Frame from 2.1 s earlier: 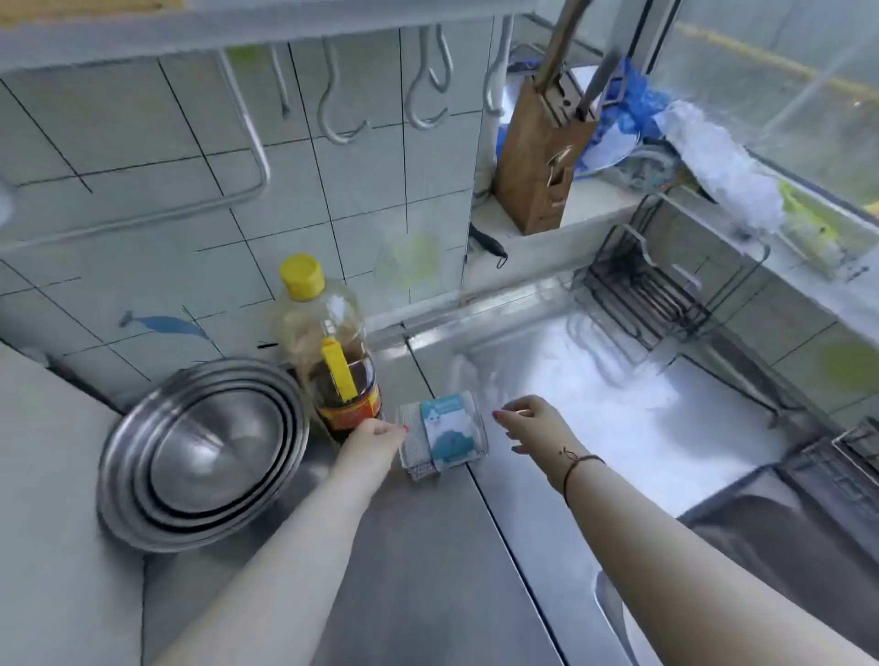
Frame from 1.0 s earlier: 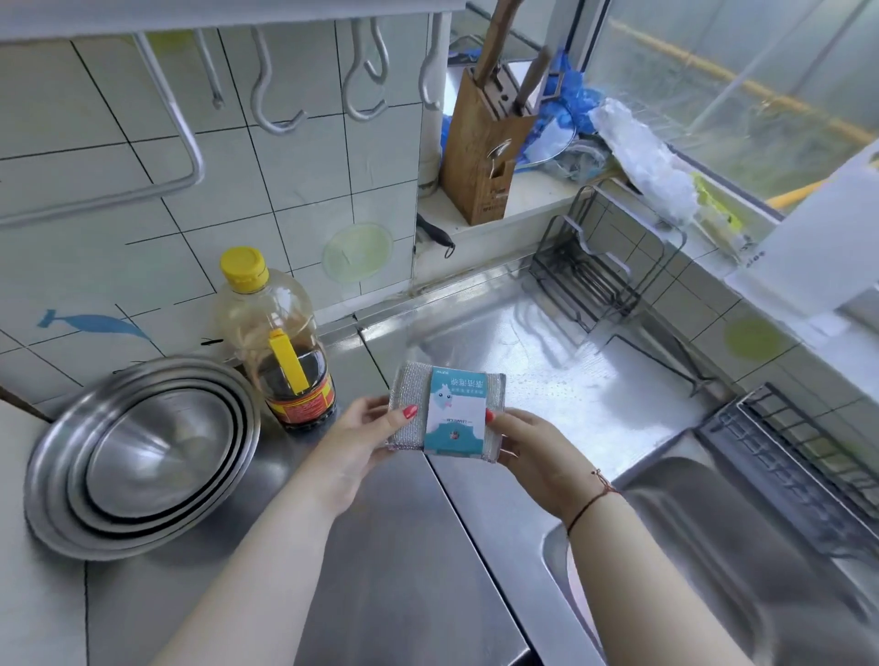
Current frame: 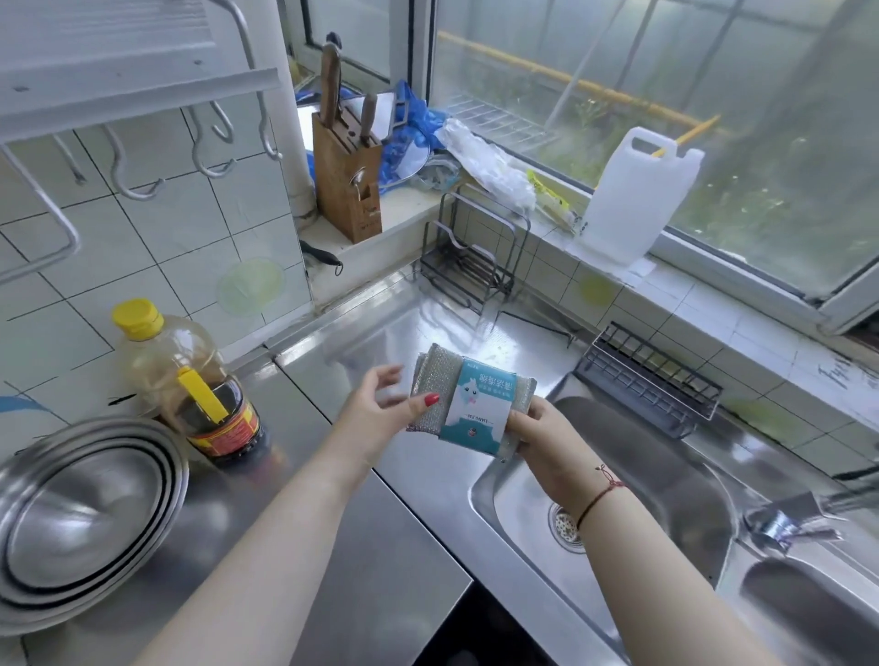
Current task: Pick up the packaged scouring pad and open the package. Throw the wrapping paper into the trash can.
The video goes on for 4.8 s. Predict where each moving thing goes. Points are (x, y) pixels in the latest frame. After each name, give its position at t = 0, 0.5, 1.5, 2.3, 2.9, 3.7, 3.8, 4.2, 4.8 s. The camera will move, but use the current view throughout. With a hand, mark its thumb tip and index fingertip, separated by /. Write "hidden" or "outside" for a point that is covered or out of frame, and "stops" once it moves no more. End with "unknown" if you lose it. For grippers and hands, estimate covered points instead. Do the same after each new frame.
teal and white paper wrapper: (479, 408) (524, 416) (519, 459) (517, 435) (495, 445) (471, 522) (486, 556) outside outside
silver scouring pad: (472, 402) (527, 414) (542, 453) (542, 434) (554, 445) (561, 443) (553, 450) (517, 497) (490, 499)
left hand: (437, 395)/(410, 365) (501, 391)/(495, 393) (505, 420)/(488, 451) (492, 441)/(475, 456) (463, 449)/(458, 466) (457, 503)/(446, 519) (475, 536)/(464, 549) (500, 645)/(492, 652) outside
right hand: (488, 414)/(478, 398) (533, 416)/(527, 398) (558, 451)/(524, 431) (556, 424)/(530, 416) (586, 441)/(547, 428) (575, 438)/(577, 421) (568, 443)/(568, 428) (527, 491)/(536, 476) (507, 506)/(507, 499)

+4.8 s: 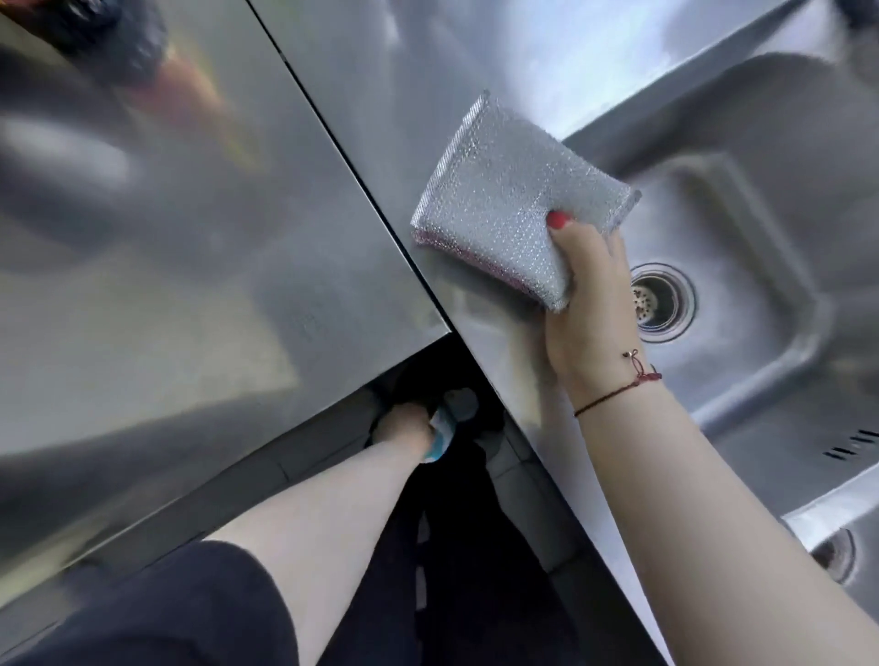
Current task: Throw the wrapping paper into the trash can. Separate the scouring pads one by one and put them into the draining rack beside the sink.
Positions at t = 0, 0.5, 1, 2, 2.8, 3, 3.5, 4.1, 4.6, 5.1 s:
silver scouring pad: (514, 202) (519, 225) (583, 169) hidden hidden hidden hidden hidden outside hidden
pink scouring pad: (474, 261) (485, 279) (515, 250) hidden hidden hidden hidden hidden hidden hidden
left hand: (429, 424)/(420, 419) (427, 426)/(427, 422) (450, 413)/(459, 435) unknown
right hand: (548, 224)/(554, 214) (549, 241)/(548, 225) (596, 194)/(575, 191) unknown

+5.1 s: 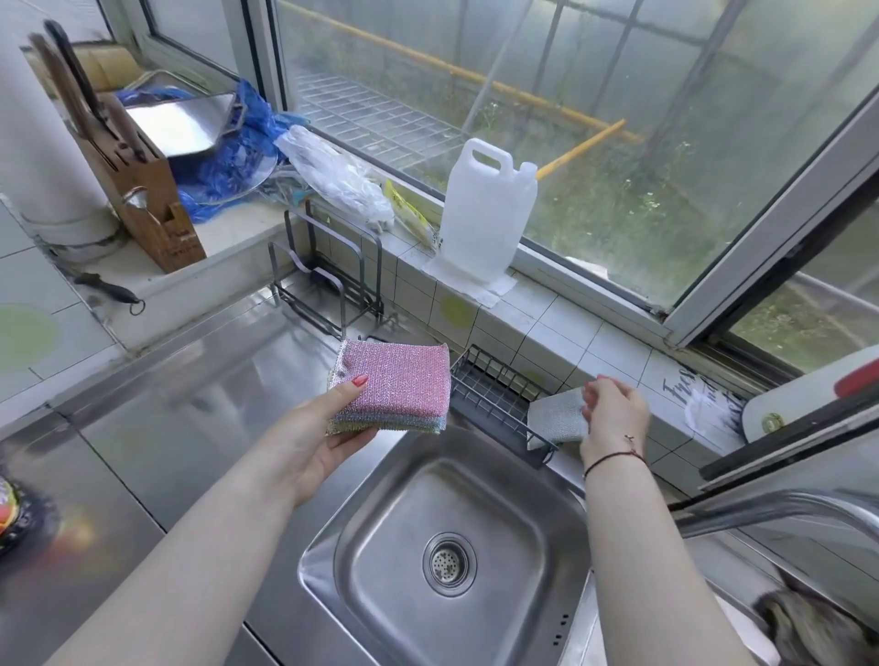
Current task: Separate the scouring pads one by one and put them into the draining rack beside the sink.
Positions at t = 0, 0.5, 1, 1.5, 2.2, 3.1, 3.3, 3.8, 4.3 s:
pink scouring pad: (393, 380) (384, 377) (364, 380) (377, 389) (475, 319) (542, 387) (538, 393) (538, 408) (539, 409)
blue-grey scouring pad: (393, 420) (393, 419) hidden hidden (383, 386) (377, 380) (374, 379) (370, 386) (369, 390)
left hand: (367, 381)/(368, 382) (359, 378)/(357, 379) (343, 386)/(336, 369) (342, 379)/(350, 369) (350, 381)/(358, 379) (346, 380)/(353, 375) (344, 379)/(350, 373) (342, 386)/(346, 383) (341, 392)/(344, 391)
right hand: (597, 384)/(597, 376) (459, 360)/(461, 364) (405, 374)/(415, 393) (407, 390)/(403, 397) (504, 337)/(496, 334) (569, 394)/(566, 393) (567, 397)/(565, 394) (564, 406)/(563, 401) (585, 410)/(574, 411)

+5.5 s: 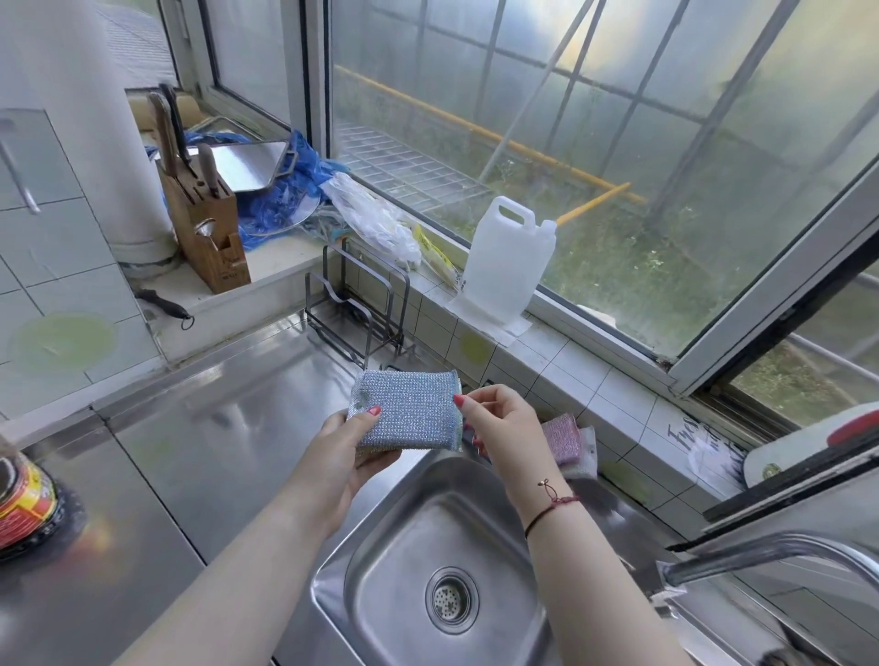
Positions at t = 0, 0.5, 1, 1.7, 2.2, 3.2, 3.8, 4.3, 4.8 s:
blue-grey scouring pad: (407, 409) (410, 411) (417, 410) (500, 358) (559, 358) (537, 431) (536, 436) (534, 431) (548, 429)
green scouring pad: hidden hidden hidden (410, 405) (405, 402) (395, 417) (392, 421) (391, 420) (404, 419)
left hand: (379, 408)/(382, 407) (383, 412)/(390, 404) (384, 411)/(392, 406) (385, 411)/(391, 403) (383, 412)/(386, 401) (374, 424)/(377, 414) (369, 429)/(375, 419) (369, 428)/(372, 418) (382, 428)/(386, 419)
right hand: (454, 393)/(461, 404) (434, 402)/(449, 425) (440, 411)/(446, 419) (519, 381)/(518, 385) (584, 384)/(584, 370) (564, 435)/(564, 422) (573, 435)/(567, 423) (562, 420)/(561, 411) (484, 402)/(482, 403)

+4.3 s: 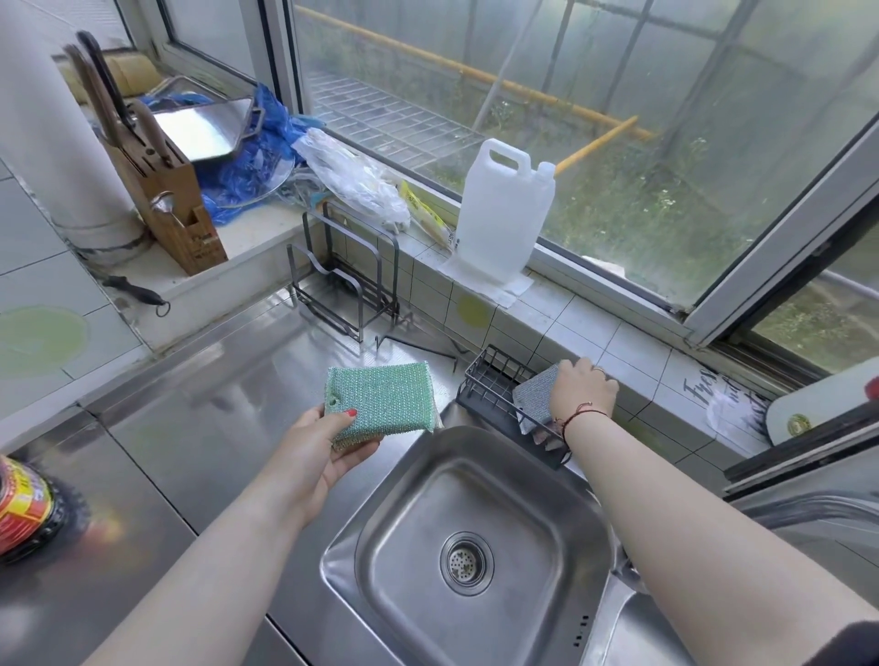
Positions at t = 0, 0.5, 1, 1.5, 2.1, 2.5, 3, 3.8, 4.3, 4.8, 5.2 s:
green scouring pad: (380, 400) (393, 400) (406, 409) (416, 421) (439, 414) (513, 354) (561, 345) (540, 379) (533, 382) (545, 383) (555, 385)
yellow-gold scouring pad: hidden hidden hidden hidden (364, 400) (402, 406) (406, 388) (420, 377) (431, 373) (499, 340) (514, 351)
left hand: (357, 411)/(361, 399) (370, 411)/(374, 400) (380, 421)/(385, 406) (390, 430)/(390, 412) (372, 412)/(381, 407) (372, 414)/(378, 408) (384, 393)/(386, 389) (396, 382)/(399, 379) (410, 378)/(410, 376) (480, 334)/(475, 334) (511, 340)/(502, 342)
right hand: (569, 384)/(567, 374) (480, 374)/(478, 376) (445, 400)/(460, 409) (440, 422)/(455, 427) (467, 419)/(478, 418) (537, 369)/(547, 375) (577, 365)/(583, 359) (559, 388)/(569, 379) (555, 388)/(561, 380) (566, 398)/(566, 390) (578, 399)/(574, 386)

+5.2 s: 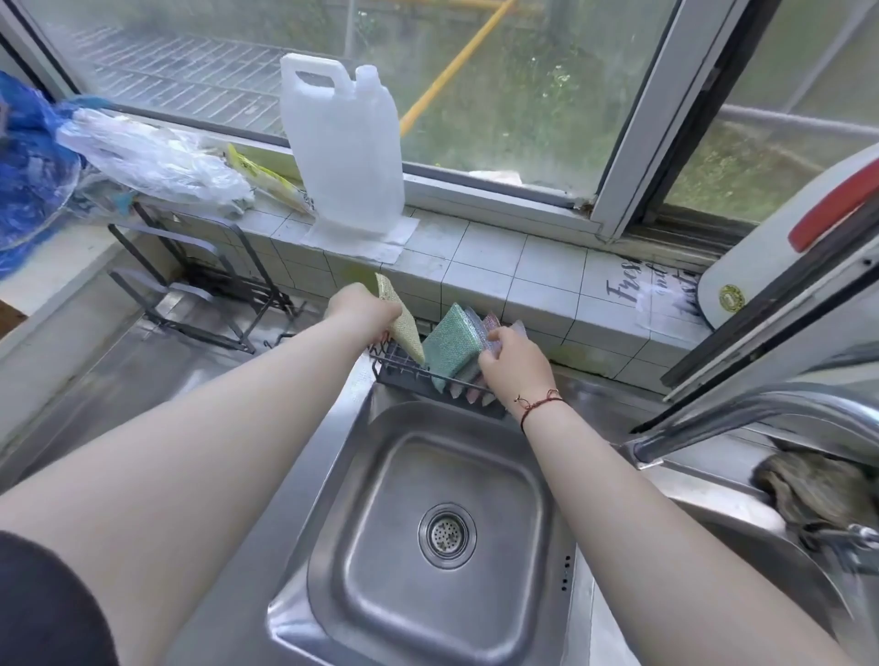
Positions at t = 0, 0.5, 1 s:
yellow-gold scouring pad: (400, 319) (424, 334) (436, 341)
left hand: (392, 307)/(382, 313) (428, 323)/(413, 327) (434, 321)/(438, 326)

